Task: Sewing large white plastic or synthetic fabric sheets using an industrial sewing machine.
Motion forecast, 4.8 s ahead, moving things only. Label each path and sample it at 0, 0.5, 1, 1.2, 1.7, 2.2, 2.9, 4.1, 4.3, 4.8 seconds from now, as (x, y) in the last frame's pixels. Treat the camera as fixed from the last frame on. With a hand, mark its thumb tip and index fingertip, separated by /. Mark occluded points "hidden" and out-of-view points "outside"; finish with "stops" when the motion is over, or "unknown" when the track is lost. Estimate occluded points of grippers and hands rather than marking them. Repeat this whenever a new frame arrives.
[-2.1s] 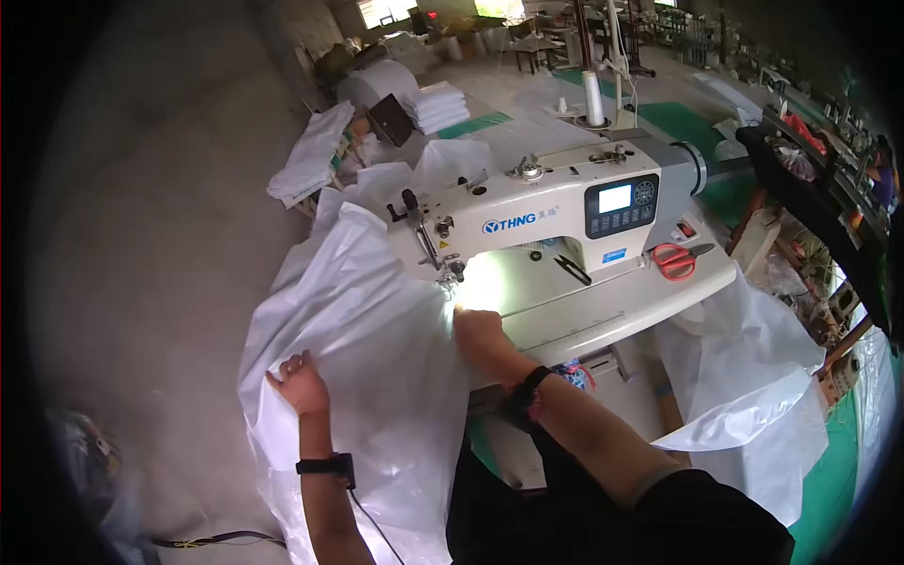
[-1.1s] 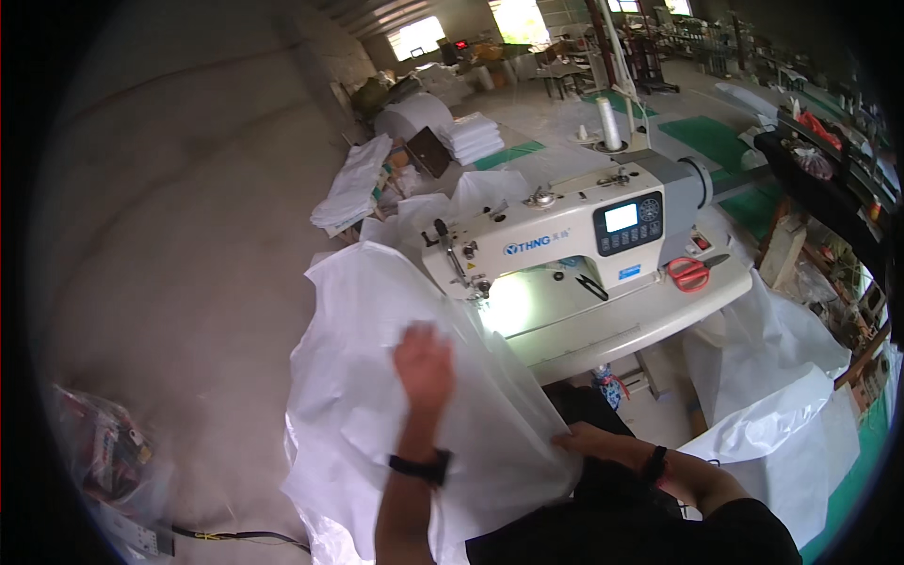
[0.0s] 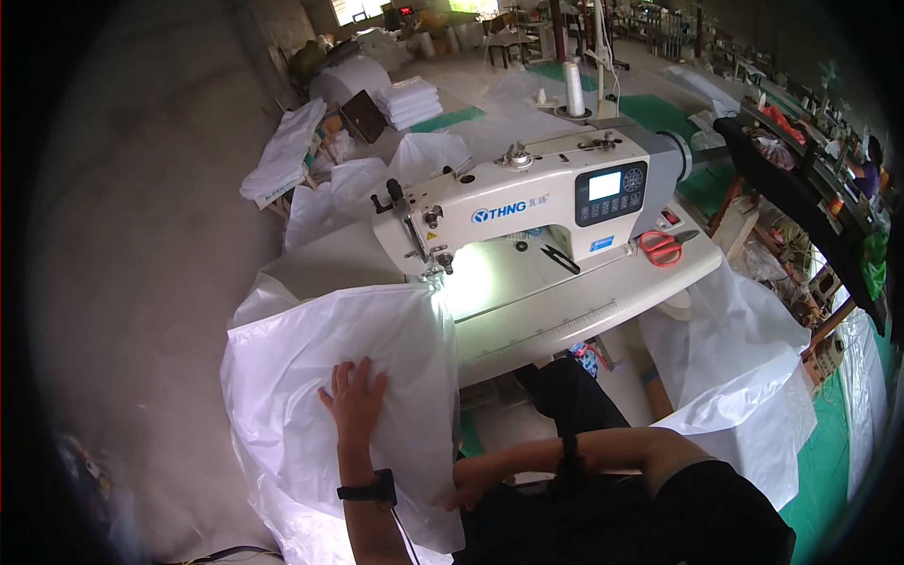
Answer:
large white plastic fabric bag: (353, 417) (346, 401) (323, 389) (329, 401) (350, 441) (373, 441) (366, 441) (370, 450) (371, 450) (381, 441)
left hand: (382, 381)/(367, 364) (344, 370)/(341, 351) (324, 387)/(316, 372) (313, 381)/(316, 374) (454, 471)/(418, 436) (355, 409)/(329, 384) (435, 441)/(412, 420) (446, 459)/(439, 459) (483, 464)/(478, 465) (343, 456)/(338, 435)
right hand: (451, 497)/(446, 492) (378, 448)/(368, 439) (363, 429)/(350, 412) (387, 492)/(366, 478) (423, 498)/(417, 495) (509, 499)/(518, 501) (478, 479)/(475, 483) (473, 447)/(463, 441) (479, 444)/(470, 445) (479, 455)/(467, 459)

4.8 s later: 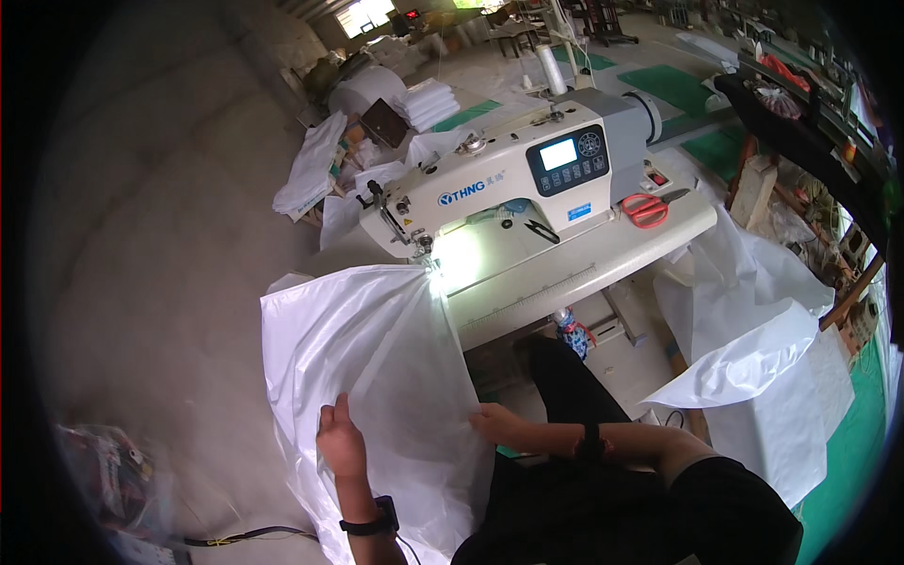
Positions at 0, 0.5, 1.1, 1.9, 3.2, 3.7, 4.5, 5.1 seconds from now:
large white plastic fabric bag: (379, 403) (374, 400) (368, 395) (373, 393) (364, 407) (360, 391) (358, 369) (356, 353)
left hand: (346, 414)/(341, 395) (461, 422)/(460, 420) (491, 423)/(482, 426) (498, 423)/(493, 422) (491, 422)/(491, 426) (467, 398)/(464, 395) (393, 359)/(376, 345) (409, 384)/(392, 368)
right hand: (470, 419)/(462, 425) (471, 423)/(470, 424) (450, 290)/(461, 285) (445, 294)/(447, 288) (458, 336)/(454, 307) (461, 350)/(460, 322) (447, 305)/(450, 301) (464, 402)/(458, 406)

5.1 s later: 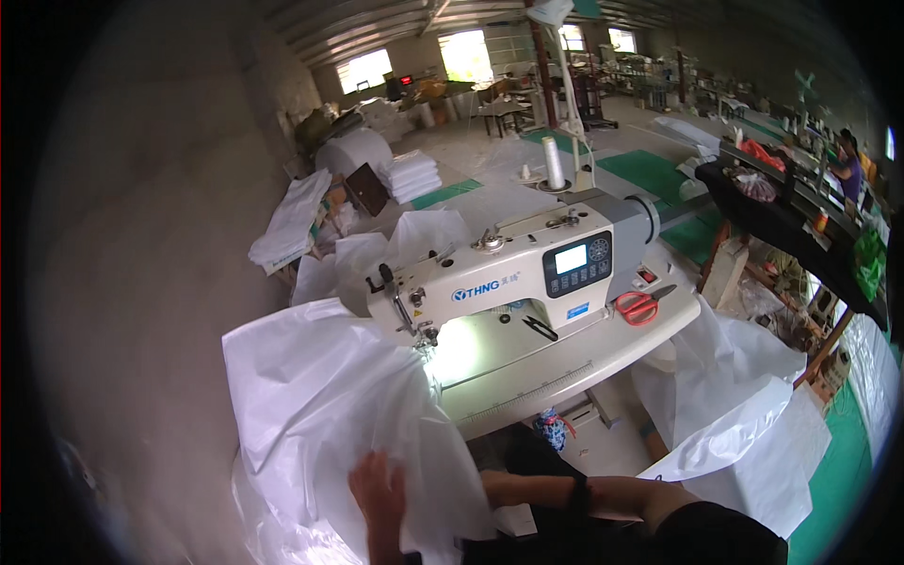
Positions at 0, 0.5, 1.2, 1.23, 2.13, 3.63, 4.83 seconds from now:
large white plastic fabric bag: (346, 435) (327, 410) (333, 448) (332, 450) (345, 475) (351, 480) (357, 501)
left hand: (402, 471)/(384, 454) (367, 486)/(351, 466) (310, 465)/(301, 443) (310, 467)/(300, 443) (380, 486)/(375, 466) (444, 500)/(416, 482) (465, 527)/(459, 524)
right hand: (458, 490)/(451, 493) (350, 456)/(342, 454) (389, 536)/(389, 528) (393, 538)/(394, 533) outside (462, 524)/(464, 529) (478, 538)/(484, 534)

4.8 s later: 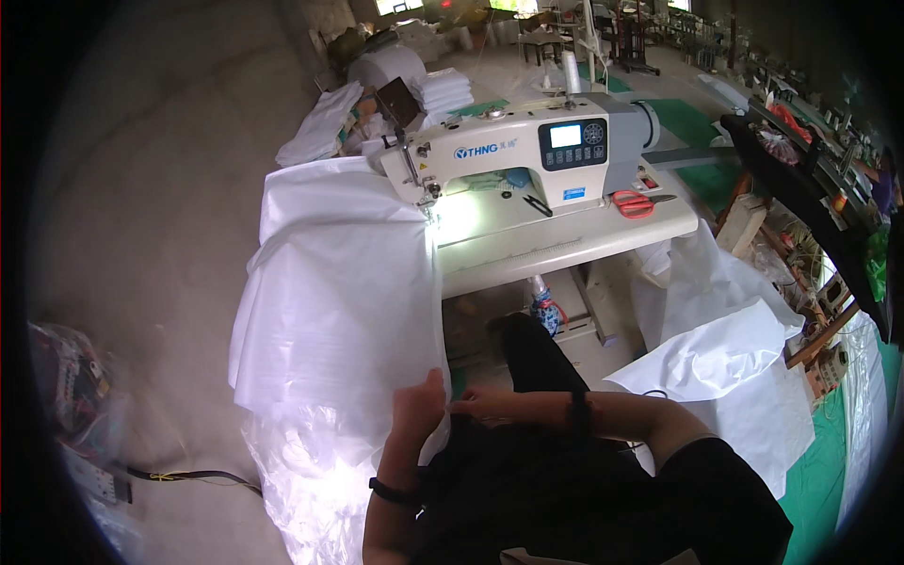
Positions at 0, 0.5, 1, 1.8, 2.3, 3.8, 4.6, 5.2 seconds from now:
large white plastic fabric bag: (343, 346) (338, 348) (334, 325) (343, 300) (342, 297) (333, 284) (337, 279) (335, 270)
left hand: (438, 385)/(434, 381) (428, 380)/(427, 383) (414, 385)/(408, 391) (435, 387)/(434, 391) (443, 345)/(445, 349) (362, 266)/(342, 247) (326, 264)/(306, 240) (211, 304)/(215, 302)
right hand: (451, 404)/(459, 406) (428, 438)/(438, 440) (437, 486)/(432, 485) (437, 277)/(441, 251) (445, 291)/(451, 265) (440, 251)/(441, 249) (441, 249)/(441, 248) (434, 236)/(439, 238)

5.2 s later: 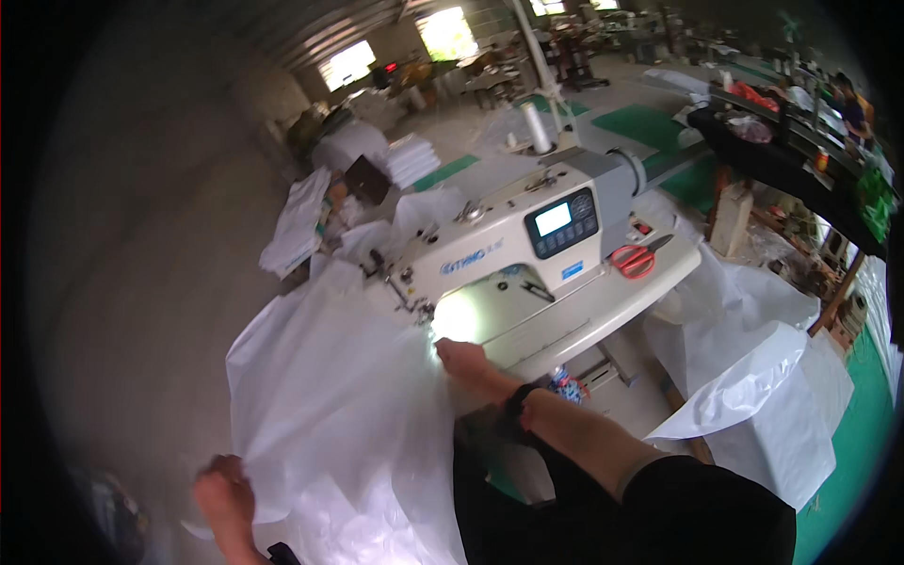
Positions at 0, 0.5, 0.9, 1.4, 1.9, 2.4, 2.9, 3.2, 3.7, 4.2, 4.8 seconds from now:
large white plastic fabric bag: (350, 417) (349, 453) (337, 434) (334, 430) (323, 395) (317, 410) (335, 437) (342, 447) (359, 450) (357, 450) (367, 452)
left hand: (238, 475)/(242, 472) (541, 500)/(533, 497) (410, 432)/(385, 421) (370, 416)/(364, 402) (330, 421)/(329, 412) (372, 440)/(364, 432) (368, 453)/(355, 441) (413, 467)/(404, 456) (453, 451)/(441, 443) (481, 491)/(479, 476) (430, 452)/(423, 447)
right hand: (439, 351)/(444, 350) (497, 448)/(506, 455) (462, 502)/(461, 510) (425, 484)/(412, 473) (390, 416)/(390, 398) (435, 525)/(414, 496) outside (444, 506)/(443, 510) (500, 490)/(496, 491) (466, 426)/(469, 412) (492, 445)/(484, 450)

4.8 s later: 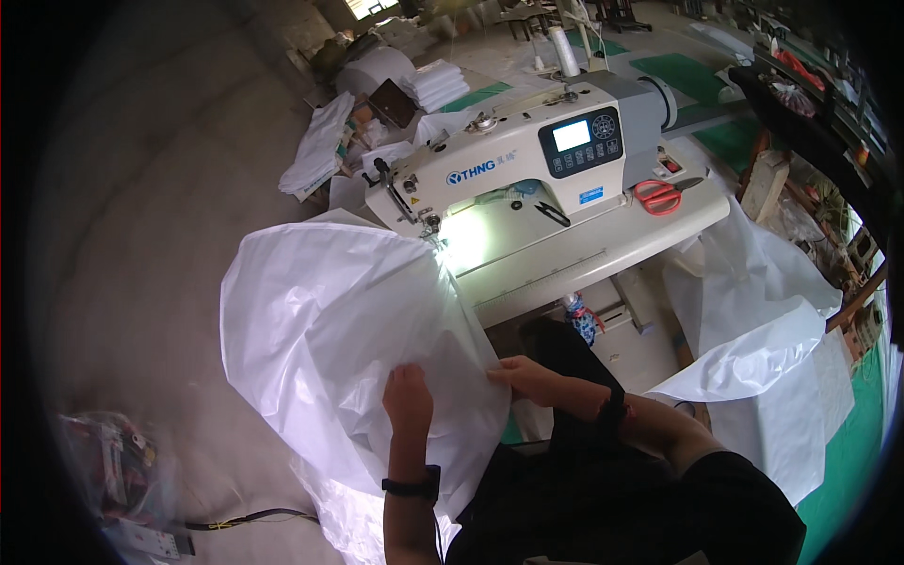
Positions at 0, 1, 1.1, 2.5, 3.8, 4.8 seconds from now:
large white plastic fabric bag: (360, 370) (362, 367) (364, 365) (349, 370) (342, 358) (344, 364)
left hand: (424, 375)/(418, 369) (352, 395)/(360, 375) (358, 398)/(368, 381) (471, 383)/(463, 392) (485, 392)/(480, 397) (469, 380)/(462, 387)
right hand: (487, 374)/(480, 378) (484, 365)/(479, 339) (485, 363)/(481, 338) (480, 384)/(488, 383) (458, 285)/(459, 281) (468, 354)/(475, 353)

